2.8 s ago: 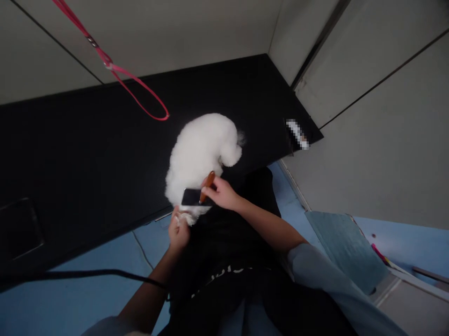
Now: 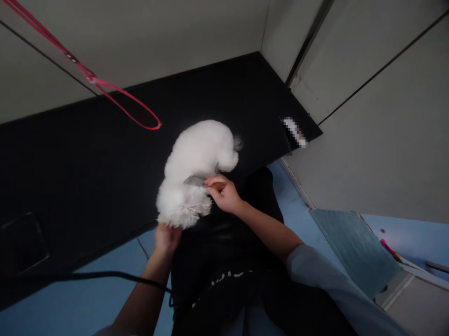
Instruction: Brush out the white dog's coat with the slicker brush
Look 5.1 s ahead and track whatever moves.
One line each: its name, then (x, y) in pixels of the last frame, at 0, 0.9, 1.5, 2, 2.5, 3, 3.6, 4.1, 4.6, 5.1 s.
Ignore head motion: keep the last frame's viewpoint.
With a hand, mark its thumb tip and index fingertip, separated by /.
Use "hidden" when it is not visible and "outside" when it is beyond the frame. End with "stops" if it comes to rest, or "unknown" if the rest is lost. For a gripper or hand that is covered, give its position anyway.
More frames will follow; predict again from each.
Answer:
slicker brush with wooden handle: (202, 183) (205, 200) (220, 185) (215, 181) (206, 193) (201, 210) (212, 187) (217, 189) (222, 189) (216, 193)
left hand: (170, 209)/(174, 205) (174, 206)/(176, 202) (178, 209)/(177, 204) (168, 209)/(169, 211) (170, 192)/(174, 202) (171, 193)/(177, 202) (185, 196)/(183, 206) (196, 210)/(193, 216) (196, 213)/(198, 211) (193, 209)/(191, 206)
right hand: (205, 189)/(205, 188) (205, 190)/(210, 187) (214, 188)/(217, 186) (213, 187)/(215, 185) (209, 194)/(211, 191) (210, 197)/(213, 192) (214, 180)/(217, 177) (217, 179)/(220, 178) (223, 183)/(225, 181) (221, 184)/(223, 182)

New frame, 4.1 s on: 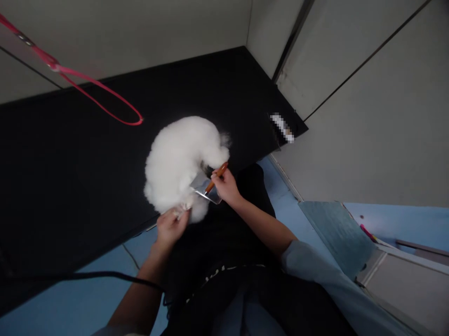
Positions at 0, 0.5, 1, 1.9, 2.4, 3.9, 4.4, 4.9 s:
slicker brush with wooden handle: (208, 187) (213, 186) (207, 191) (211, 178) (215, 181) (201, 201) (210, 188) (209, 187)
left hand: (186, 209)/(184, 215) (187, 212)/(189, 210) (183, 208)/(181, 205) (194, 209)/(184, 201) (182, 204)/(182, 199) (189, 209)/(186, 196) (186, 214)/(187, 202) (184, 217)/(191, 209)
right hand: (208, 176)/(211, 175) (214, 180)/(216, 178) (212, 181)/(214, 179) (207, 182)/(208, 179) (214, 186)/(215, 183) (212, 186)/(214, 182) (211, 180)/(213, 178) (209, 179)/(210, 178)

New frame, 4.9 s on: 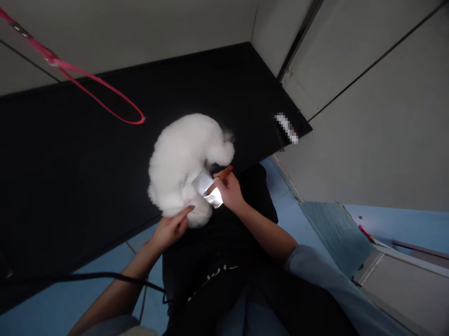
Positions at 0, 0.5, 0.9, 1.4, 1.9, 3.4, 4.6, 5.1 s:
slicker brush with wooden handle: (210, 188) (208, 182) (205, 177) (220, 189) (205, 202) (211, 194) (239, 167) (228, 162)
fluffy white dog: (182, 160) (183, 161) (181, 163) (180, 160) (182, 155) (187, 151) (190, 156) (188, 157)
left hand: (185, 218)/(191, 210) (190, 218)/(197, 217) (189, 220)/(194, 220) (187, 202)/(191, 193) (182, 197)/(195, 187) (201, 199)/(192, 190) (205, 195)/(205, 193) (192, 188)/(192, 186)
right hand: (210, 180)/(211, 178) (207, 175)/(208, 173) (197, 175)/(200, 175) (222, 181)/(222, 181) (225, 188)/(225, 187) (225, 178)/(226, 177) (238, 168)/(237, 167) (230, 159)/(229, 158)

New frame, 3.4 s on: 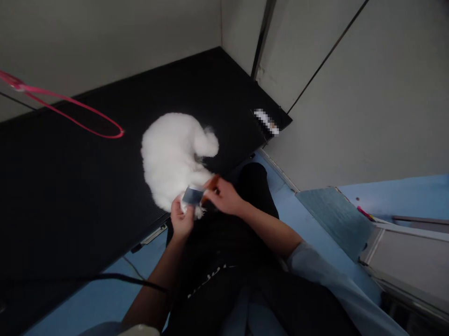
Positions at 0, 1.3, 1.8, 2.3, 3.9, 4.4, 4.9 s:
slicker brush with wooden handle: (201, 195) (224, 165) (212, 161) (197, 174) (191, 184) (182, 187) (173, 190)
left hand: (193, 202)/(184, 195) (197, 198)/(197, 197) (184, 193)/(183, 191) (178, 190)/(185, 185) (173, 200)/(174, 187) unknown
right hand: (212, 178)/(213, 177) (224, 166)/(223, 166) (212, 158)/(212, 157) (199, 167)/(200, 164) (197, 171)/(196, 166) (187, 169)/(187, 167) (172, 168)/(174, 167)

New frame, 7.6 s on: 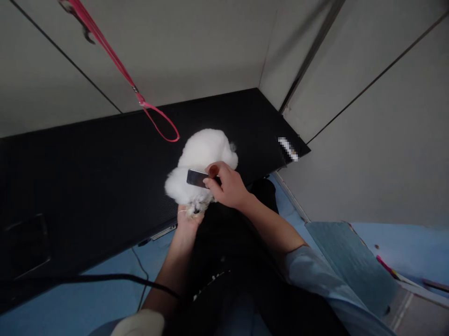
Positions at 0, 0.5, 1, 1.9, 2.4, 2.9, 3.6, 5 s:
slicker brush with wooden handle: (204, 178) (215, 178) (227, 182) (247, 189) (247, 188) (235, 195) (223, 201) (227, 184)
fluffy white dog: (200, 166) (201, 168) (203, 168) (209, 163) (207, 166) stops
left hand: (187, 190)/(192, 183) (195, 192)/(198, 187) (200, 203)/(198, 204) (209, 196)/(209, 202) (211, 192)/(208, 190) (205, 193)/(204, 195) (208, 202)/(205, 202) (216, 205)/(206, 197)
right hand: (200, 184)/(204, 182) (216, 177)/(216, 174) (228, 173)/(230, 174) (249, 185)/(249, 185) (248, 185)/(248, 186) (241, 189)/(241, 190) (237, 186)/(237, 187) (226, 177)/(228, 177)

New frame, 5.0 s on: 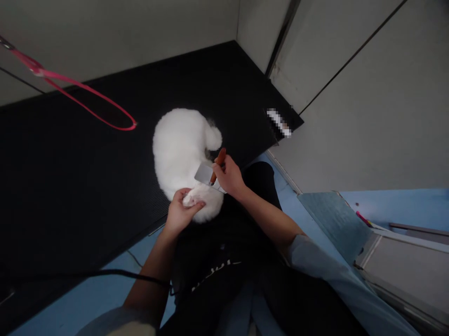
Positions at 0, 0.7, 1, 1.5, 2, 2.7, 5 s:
slicker brush with wooden handle: (212, 175) (213, 187) (223, 185) (216, 194) (210, 196) (216, 191) (229, 198)
fluffy white dog: (182, 157) (180, 155) (181, 156) (180, 155) (180, 156) hidden (193, 151)
right hand: (209, 168)/(211, 168) (215, 177)/(218, 174) (224, 176)/(226, 174) (230, 182)/(230, 182) (217, 176)/(219, 177) (215, 209)/(216, 212) (225, 222)/(216, 217)

